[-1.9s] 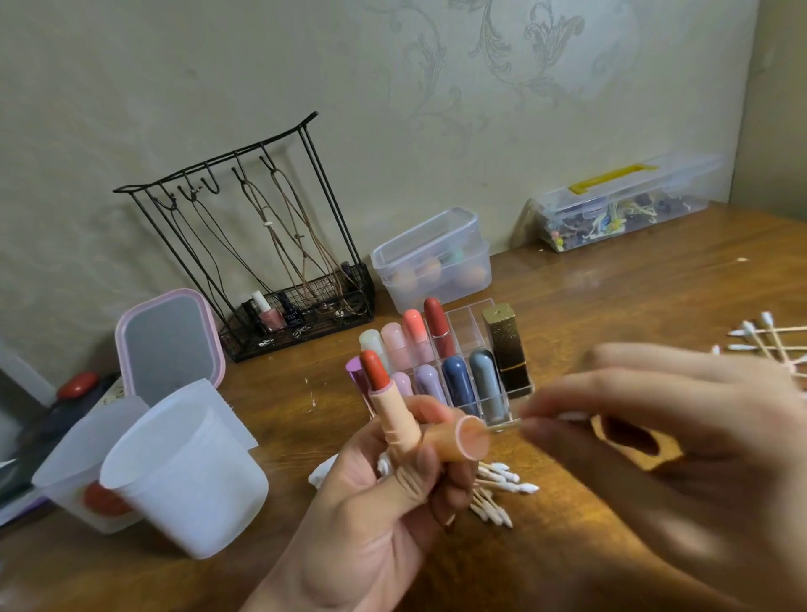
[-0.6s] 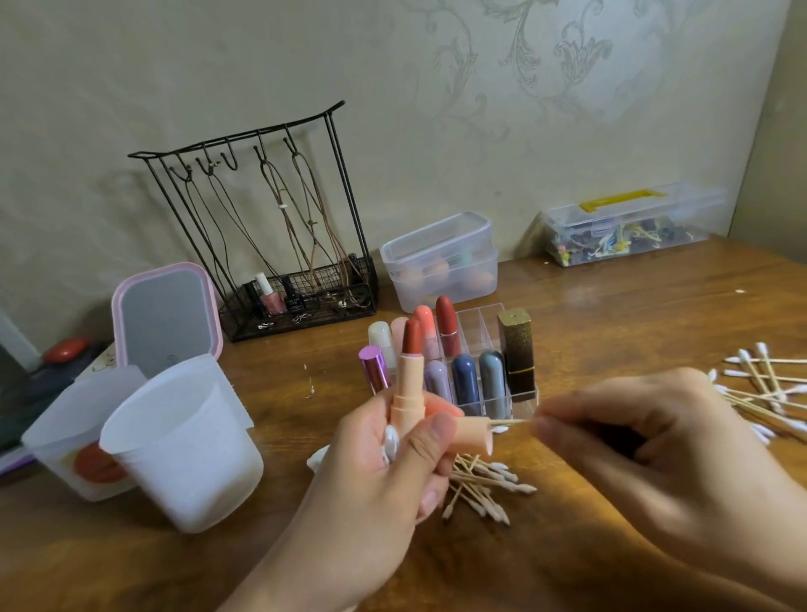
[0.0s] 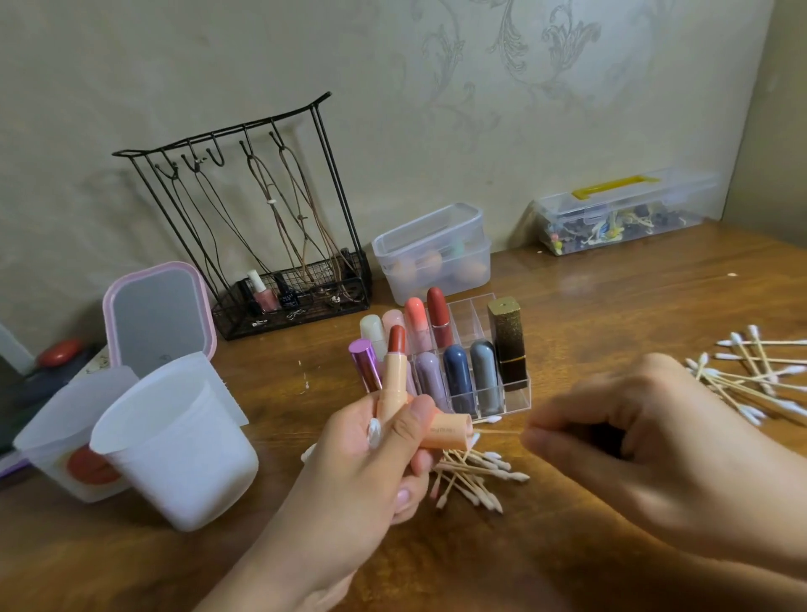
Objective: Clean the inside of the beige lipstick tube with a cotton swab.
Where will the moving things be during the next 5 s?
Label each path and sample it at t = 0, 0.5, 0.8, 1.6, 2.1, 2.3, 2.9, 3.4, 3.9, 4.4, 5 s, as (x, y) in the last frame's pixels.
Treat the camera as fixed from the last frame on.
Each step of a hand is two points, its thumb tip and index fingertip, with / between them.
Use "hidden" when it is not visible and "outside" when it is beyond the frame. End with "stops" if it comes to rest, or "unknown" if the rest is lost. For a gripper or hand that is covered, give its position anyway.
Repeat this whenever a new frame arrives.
beige lipstick tube with red bullet: (393, 391) (401, 397) (403, 397) (415, 400) (409, 395) (403, 389) (389, 386) (411, 394) (402, 390) (409, 397) (403, 393)
beige lipstick cap: (448, 432) (451, 435) (454, 437) (471, 450) (466, 439) (464, 426) (445, 421) (467, 429) (458, 420) stops
wooden cotton swab: (507, 433) (512, 416) (517, 427) (502, 450) (501, 437) (502, 416) (503, 409) (500, 421) (502, 411) (501, 416) (494, 437)
small white tissue: (375, 433) (380, 437) (380, 437) (396, 448) (390, 445) (385, 438) (371, 432) (392, 443) (383, 439) stops
left hand: (427, 399)/(436, 413) (432, 402)/(436, 429) (435, 403)/(440, 428) (458, 410)/(458, 421) (446, 406)/(450, 406) (445, 402)/(450, 397) (432, 400)/(439, 393) (452, 410)/(454, 397) (453, 408)/(461, 382) (459, 414)/(461, 387) (453, 411)/(460, 395)
right hand: (523, 435)/(548, 465) (524, 424)/(545, 451) (529, 428)/(570, 464) (502, 449)/(530, 479) (501, 445)/(534, 477) (511, 430)/(509, 450) (511, 409)/(521, 444) (502, 442)/(505, 462) (523, 420)/(508, 442) (510, 429)/(506, 452) (499, 456)/(495, 476)

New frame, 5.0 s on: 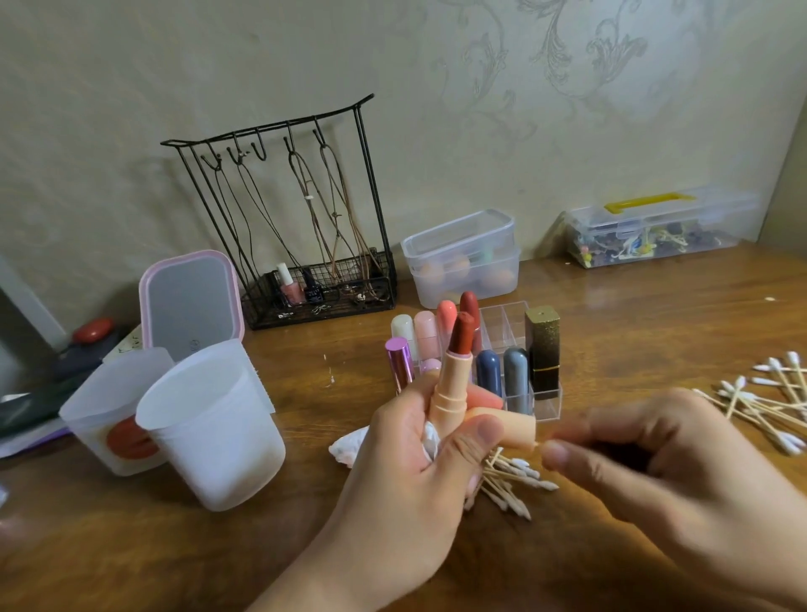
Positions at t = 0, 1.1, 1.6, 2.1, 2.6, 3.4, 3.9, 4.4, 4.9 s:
beige lipstick tube with red bullet: (450, 392) (432, 381) (421, 372) (427, 382) (423, 382) (426, 385) (439, 385) (427, 381) (427, 382)
beige lipstick cap: (508, 428) (487, 414) (470, 397) (472, 415) (461, 404) (467, 405) (485, 390) (465, 378) (475, 387)
wooden cotton swab: (540, 443) (558, 407) (582, 366) (540, 439) (538, 463) (531, 474) hidden hidden hidden
small white tissue: (430, 440) (417, 426) (422, 453) (438, 465) (427, 461) (428, 464) (477, 457) (498, 453) (534, 417)
left hand: (502, 414)/(507, 399) (477, 397)/(482, 395) (448, 385)/(479, 391) (470, 402)/(490, 377) (466, 403)/(489, 375) (467, 402)/(490, 379) (489, 401)/(524, 395) (465, 403)/(504, 375) (496, 424)/(503, 381)
right hand: (548, 462)/(537, 481) (582, 419)/(579, 442) (629, 384)/(595, 405) (550, 455)/(545, 453) (528, 472)/(526, 456) (522, 482)/(515, 455) (485, 476)/(486, 468) (496, 446)/(516, 472) (535, 404)/(515, 398)

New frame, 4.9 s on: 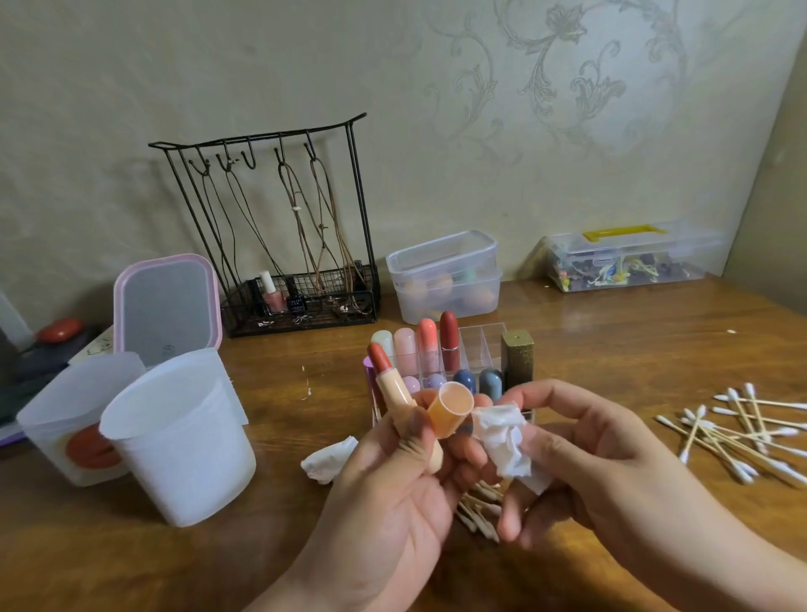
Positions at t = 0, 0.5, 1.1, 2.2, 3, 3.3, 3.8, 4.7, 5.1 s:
beige lipstick tube with red bullet: (401, 403) (408, 409) (425, 426) (428, 429) (422, 426) (427, 429) (444, 440) (429, 436) (435, 448)
beige lipstick cap: (448, 409) (466, 426) (488, 452) (490, 466) (482, 464) (488, 476) (499, 469) (482, 486) (489, 474)
small white tissue: (504, 440) (555, 407) (534, 447) (530, 463) (512, 467) hidden hidden hidden hidden
left hand: (465, 448)/(476, 404) (450, 433)/(466, 417) (474, 452)/(474, 438) (479, 448)/(485, 446) (468, 439)/(473, 441) (471, 450)/(473, 435) (487, 450)/(485, 426) (475, 453)/(474, 454) (489, 464)/(486, 452)
right hand: (506, 428)/(487, 421) (539, 403)/(537, 376) (528, 473)/(520, 456) (523, 494)/(521, 468) (507, 494)/(496, 474) (510, 479)/(503, 480) (504, 516)/(537, 507) (501, 516)/(505, 531) (499, 473)/(510, 506)

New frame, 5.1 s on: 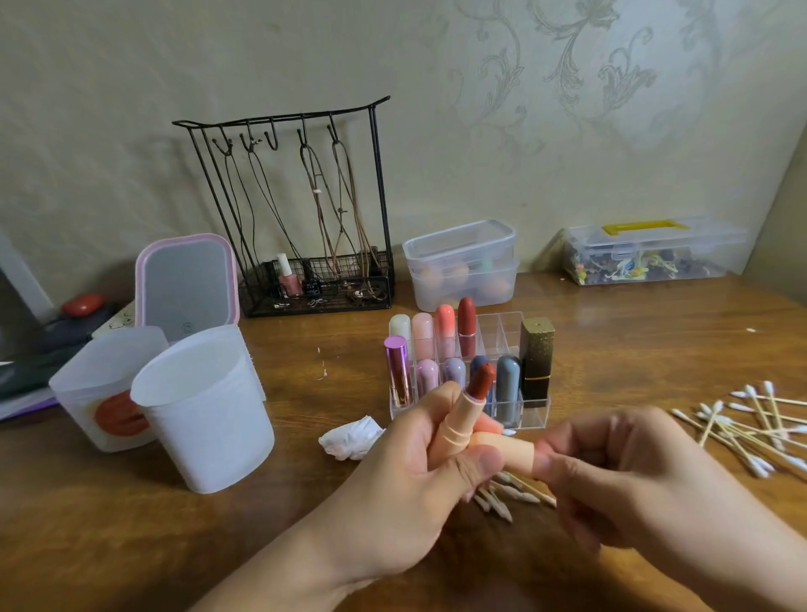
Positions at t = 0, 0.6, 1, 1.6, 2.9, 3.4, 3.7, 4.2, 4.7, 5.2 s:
beige lipstick tube with red bullet: (456, 427) (432, 401) (394, 364) (332, 334) (382, 352) (389, 363) (395, 367) (385, 356) (400, 395) (385, 405)
beige lipstick cap: (509, 453) (485, 437) (442, 386) (382, 334) (468, 353) (473, 353) (461, 431) (458, 342) (441, 371) (421, 380)
small white tissue: hidden (524, 442) (515, 432) (375, 453) hidden hidden hidden hidden hidden hidden
left hand: (510, 444)/(506, 432) (469, 423)/(476, 413) (429, 371)/(446, 372) (363, 321)/(374, 335) (394, 366)/(421, 315) (408, 373)/(424, 329) (396, 386)/(419, 339) (382, 331)/(426, 353) (402, 347)/(441, 368) (366, 345)/(416, 376)
right hand: (518, 453)/(528, 485) (547, 450)/(546, 464) (536, 449)/(537, 455) (390, 450)/(414, 463) (416, 391)/(427, 385) (408, 383)/(436, 381) (407, 396)/(420, 398) (460, 349)/(442, 361) (424, 384)/(420, 348) (409, 386)/(392, 334)

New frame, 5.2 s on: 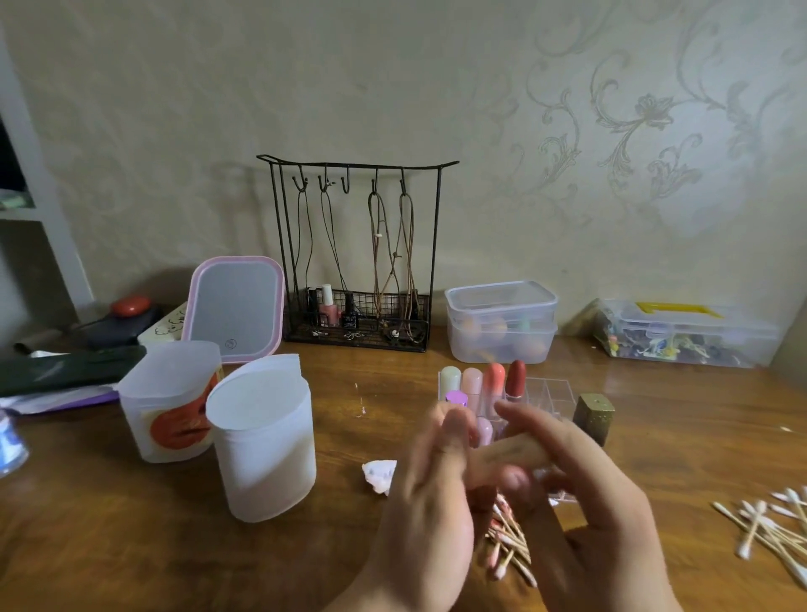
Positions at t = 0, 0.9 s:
beige lipstick tube with red bullet: (477, 469) (451, 399)
beige lipstick cap: (520, 453) (461, 376)
left hand: (460, 407)/(499, 443) (409, 388)/(424, 391)
right hand: (506, 456)/(492, 403) (460, 388)/(444, 368)

